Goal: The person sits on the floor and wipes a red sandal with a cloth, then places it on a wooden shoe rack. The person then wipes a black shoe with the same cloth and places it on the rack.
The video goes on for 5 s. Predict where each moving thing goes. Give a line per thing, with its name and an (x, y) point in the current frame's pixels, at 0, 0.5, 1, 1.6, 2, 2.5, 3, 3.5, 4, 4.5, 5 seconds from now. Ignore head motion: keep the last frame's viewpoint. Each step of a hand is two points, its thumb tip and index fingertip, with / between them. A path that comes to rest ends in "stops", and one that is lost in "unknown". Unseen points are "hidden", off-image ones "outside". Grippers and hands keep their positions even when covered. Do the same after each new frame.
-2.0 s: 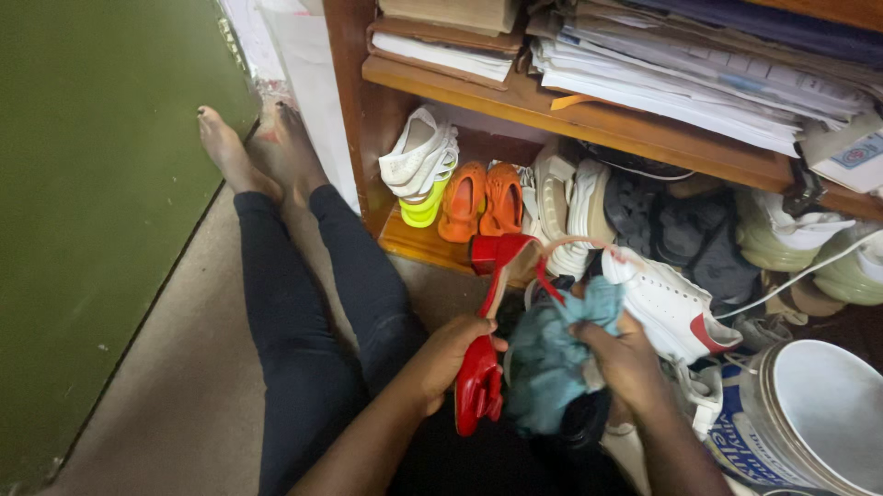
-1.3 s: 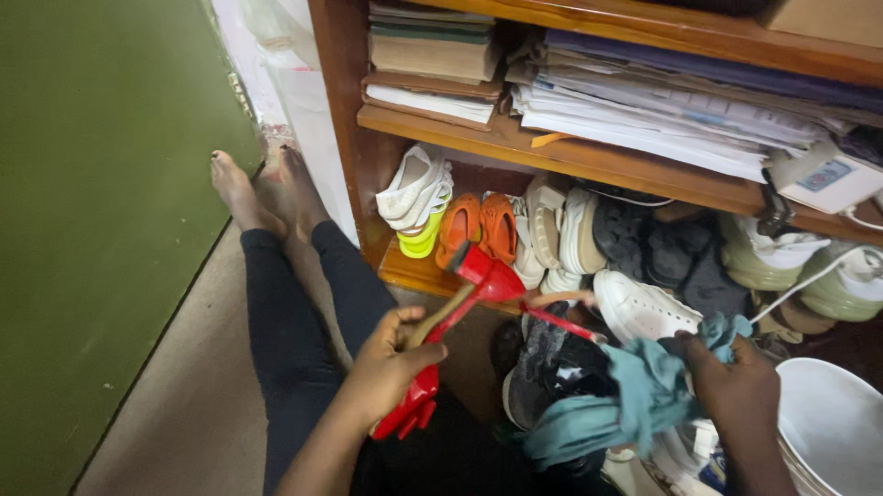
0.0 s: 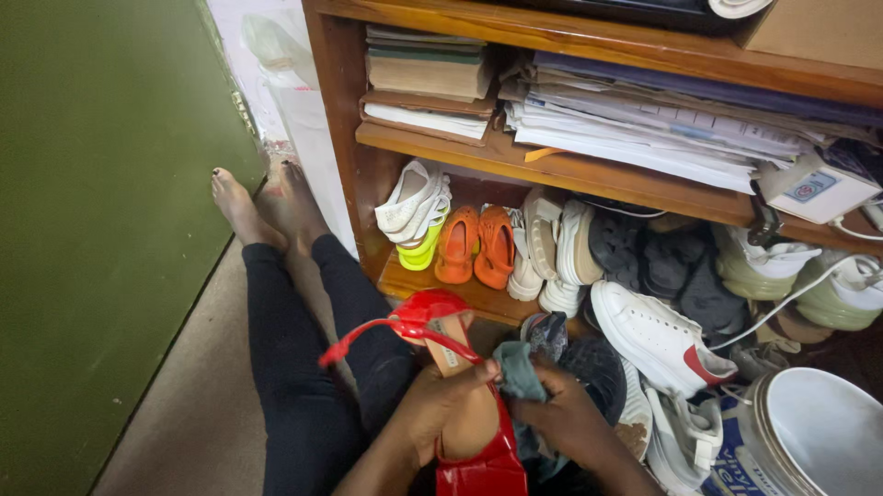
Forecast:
red block-heel sandal: (462, 393) (457, 392) (460, 393) (452, 398) (443, 393) (445, 396) (441, 392) (469, 374) (477, 392) (444, 398) (397, 379)
teal cloth: (521, 386) (523, 378) (533, 379) (521, 379) (520, 379) (517, 374) (522, 369) (489, 348) (505, 323) (477, 360) (478, 385)
left hand: (488, 364)/(476, 333) (464, 350)/(474, 359) (473, 361)/(483, 358) (466, 348)/(462, 324) (453, 349)/(454, 345) (472, 370)/(473, 361) (468, 377)/(459, 353) (491, 422)/(482, 351) (506, 384)/(510, 363) (451, 338)/(446, 324) (368, 320)/(369, 310)
right hand: (510, 408)/(500, 386) (500, 379)/(497, 360) (533, 351)/(524, 348) (505, 387)/(498, 368) (505, 377)/(500, 366) (504, 371)/(497, 361) (519, 354)/(512, 347) (513, 356)/(483, 338) (511, 309)/(492, 307) (480, 370)/(463, 352) (490, 429)/(479, 405)

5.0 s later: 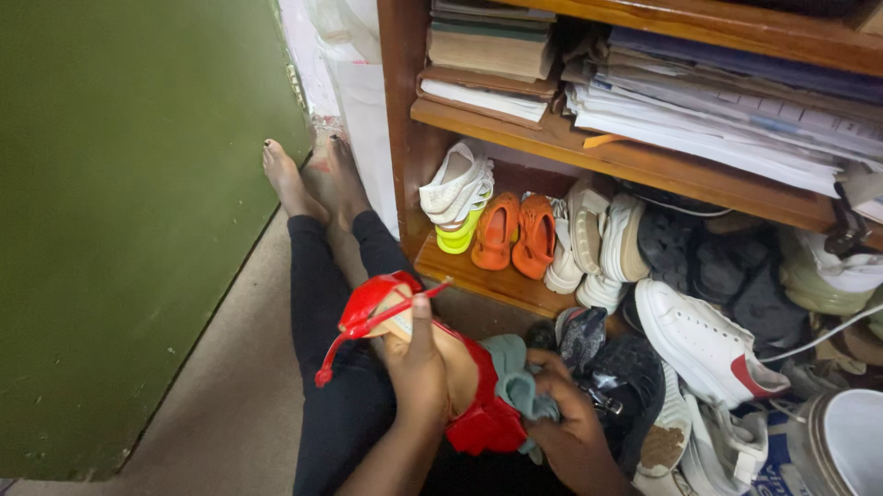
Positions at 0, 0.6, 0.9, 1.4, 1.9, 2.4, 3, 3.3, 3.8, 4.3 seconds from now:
red block-heel sandal: (439, 362) (420, 344) (431, 350) (427, 347) (436, 340) (451, 356) (420, 341) (413, 333) (429, 342) (451, 338)
teal cloth: (516, 379) (527, 407) (547, 401) (502, 375) (520, 368) (561, 381) (561, 404) (589, 421) (659, 377) (659, 377)
left hand: (415, 302)/(416, 292) (369, 301)/(399, 299) (409, 304)/(429, 299) (410, 311)/(417, 312) (428, 300)/(440, 309) (436, 308)/(446, 316) (427, 287)/(432, 291) (419, 285)/(425, 286) (426, 294)/(437, 292) (439, 325)/(442, 309)
right hand: (526, 424)/(517, 398) (503, 419)/(517, 388) (536, 419)/(555, 383) (509, 421)/(501, 382) (534, 381)/(531, 336) (559, 362)/(567, 344) (565, 372)/(557, 380) (610, 399)/(625, 370) (638, 391)/(641, 377) (541, 353)/(520, 343)

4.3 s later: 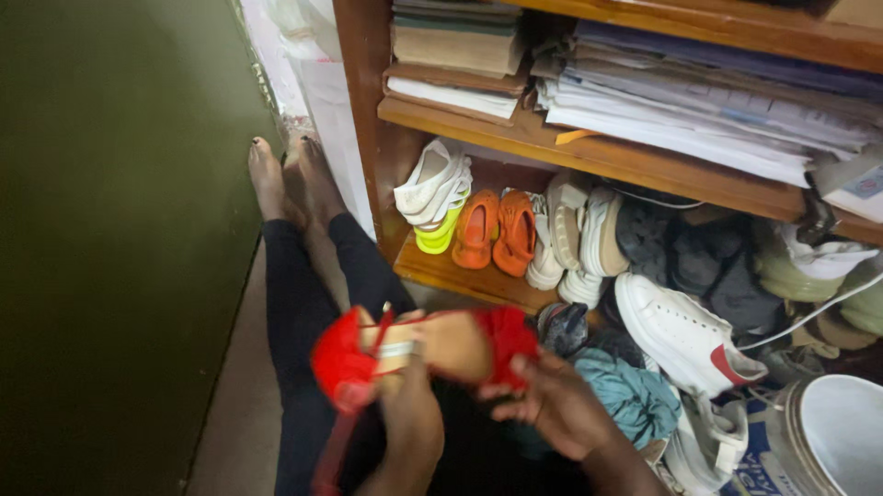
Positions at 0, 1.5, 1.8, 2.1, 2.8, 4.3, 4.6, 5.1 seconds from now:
red block-heel sandal: (428, 349) (502, 242) (481, 209) (477, 209) (479, 209) (479, 222) stops
teal cloth: (628, 395) (628, 395) (628, 395) (628, 395) (628, 395) (732, 487) (642, 458) (613, 445)
left hand: (414, 336)/(417, 319) (436, 320)/(468, 315) (438, 320)/(472, 321) (438, 315)/(471, 321) (439, 315)/(472, 322) (587, 452)/(573, 389) (532, 403)/(535, 382) (512, 390)/(522, 381)
right hand: (519, 359)/(499, 349) (494, 274)/(501, 274) (475, 225)/(490, 222) (475, 222)/(478, 225) (474, 224)/(488, 202) (593, 424)/(587, 394) (663, 439)/(658, 420) outside/(651, 479)

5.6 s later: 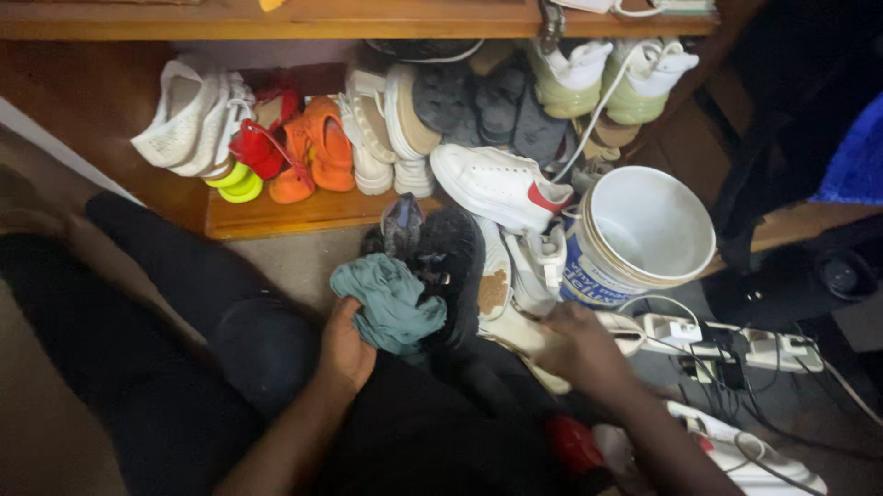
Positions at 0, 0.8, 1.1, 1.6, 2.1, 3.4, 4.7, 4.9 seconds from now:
teal cloth: (388, 300) (395, 306) (399, 304) (398, 312) (393, 330) (402, 335) (463, 303) (479, 285)
red block-heel sandal: (577, 448) (586, 438) (542, 293) (479, 270) (393, 268) (419, 279) (440, 250) (409, 245)
left hand: (356, 293)/(368, 279) (365, 293)/(377, 276) (367, 291)/(380, 273) (370, 291)/(389, 282) (358, 294)/(394, 289) (410, 306)/(411, 288) (432, 236)/(443, 238) (393, 221)/(413, 215)
right hand: (536, 361)/(544, 329) (574, 460)/(547, 392) (505, 247)/(520, 233) (406, 269)/(405, 264) (420, 313)/(421, 313) (429, 307)/(426, 299) (477, 304)/(470, 276) (511, 279)/(506, 268)

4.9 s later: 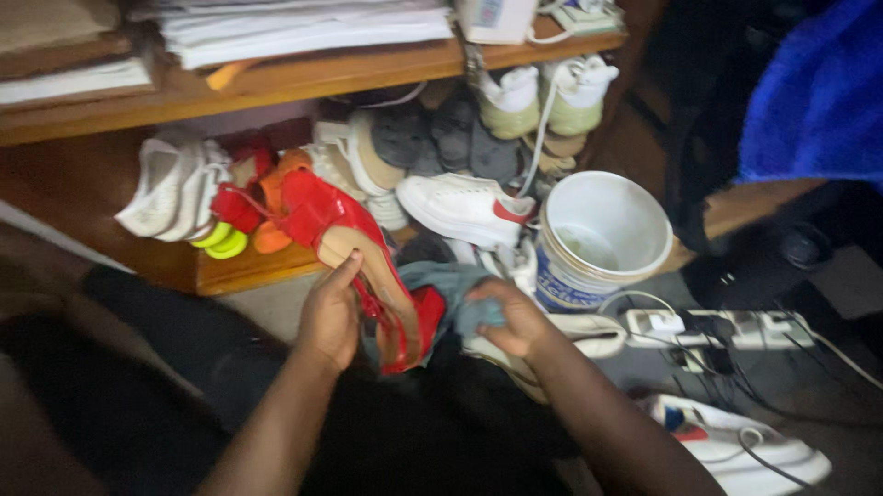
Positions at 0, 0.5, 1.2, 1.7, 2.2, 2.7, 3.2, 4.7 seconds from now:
teal cloth: (448, 303) (464, 236) (362, 249) (403, 295) (330, 314) (382, 344) (359, 345) (371, 304)
red block-heel sandal: (366, 273) (368, 317) (398, 335) (370, 325) (323, 337) (309, 342) (318, 350) (346, 312)
left hand: (352, 254)/(372, 246) (384, 323)/(376, 300) (406, 336)/(393, 302) (380, 332)/(369, 304) (324, 323)/(345, 304) (295, 313)/(307, 315) (296, 324)/(327, 312) (367, 324)/(370, 311)
right hand: (475, 293)/(472, 283) (491, 231)/(493, 196) (328, 230)/(357, 227) (391, 288)/(384, 278) (340, 326)/(327, 318) (394, 385)/(391, 374) (338, 339)/(347, 321) (346, 278)/(346, 285)

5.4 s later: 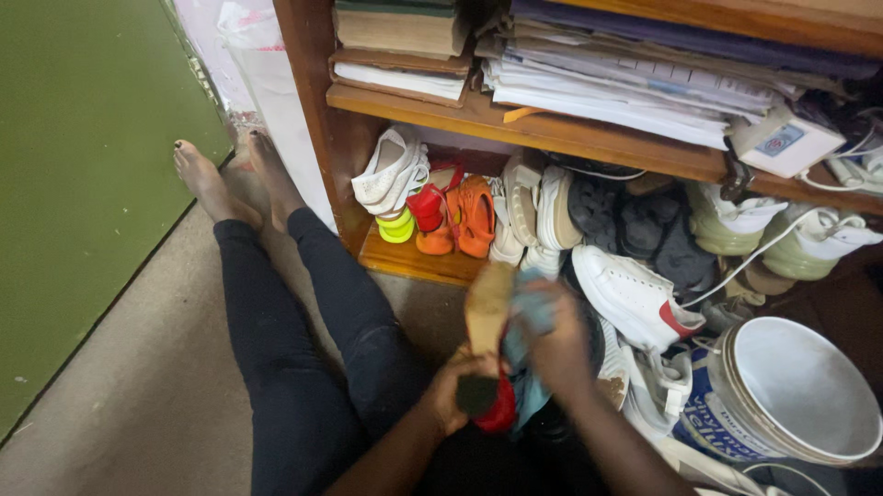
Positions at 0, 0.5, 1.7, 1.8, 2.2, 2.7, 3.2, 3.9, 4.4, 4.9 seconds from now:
teal cloth: (527, 331) (540, 346) (563, 306) (559, 298) (556, 306) (542, 330) (549, 352) (560, 308) (494, 330) (474, 340)
red block-heel sandal: (488, 344) (504, 362) (532, 334) (536, 333) (526, 335) (507, 328) (515, 328) (521, 343) (480, 304) (454, 298)
left hand: (485, 358)/(489, 342) (501, 383)/(511, 366) (462, 336)/(486, 335) (458, 331)/(494, 339) (485, 379)/(507, 361) (492, 374)/(481, 347) (492, 372)/(482, 349) (494, 379)/(494, 358) (472, 351)/(481, 346) (467, 350)/(474, 342)
right hand: (518, 311)/(530, 287) (510, 274)/(508, 278) (580, 267)/(593, 244) (585, 268)/(602, 244) (563, 258)/(574, 250) (538, 288)/(552, 284) (571, 276)/(565, 286) (562, 242)/(561, 244) (493, 333)/(499, 305) (484, 345)/(486, 326)

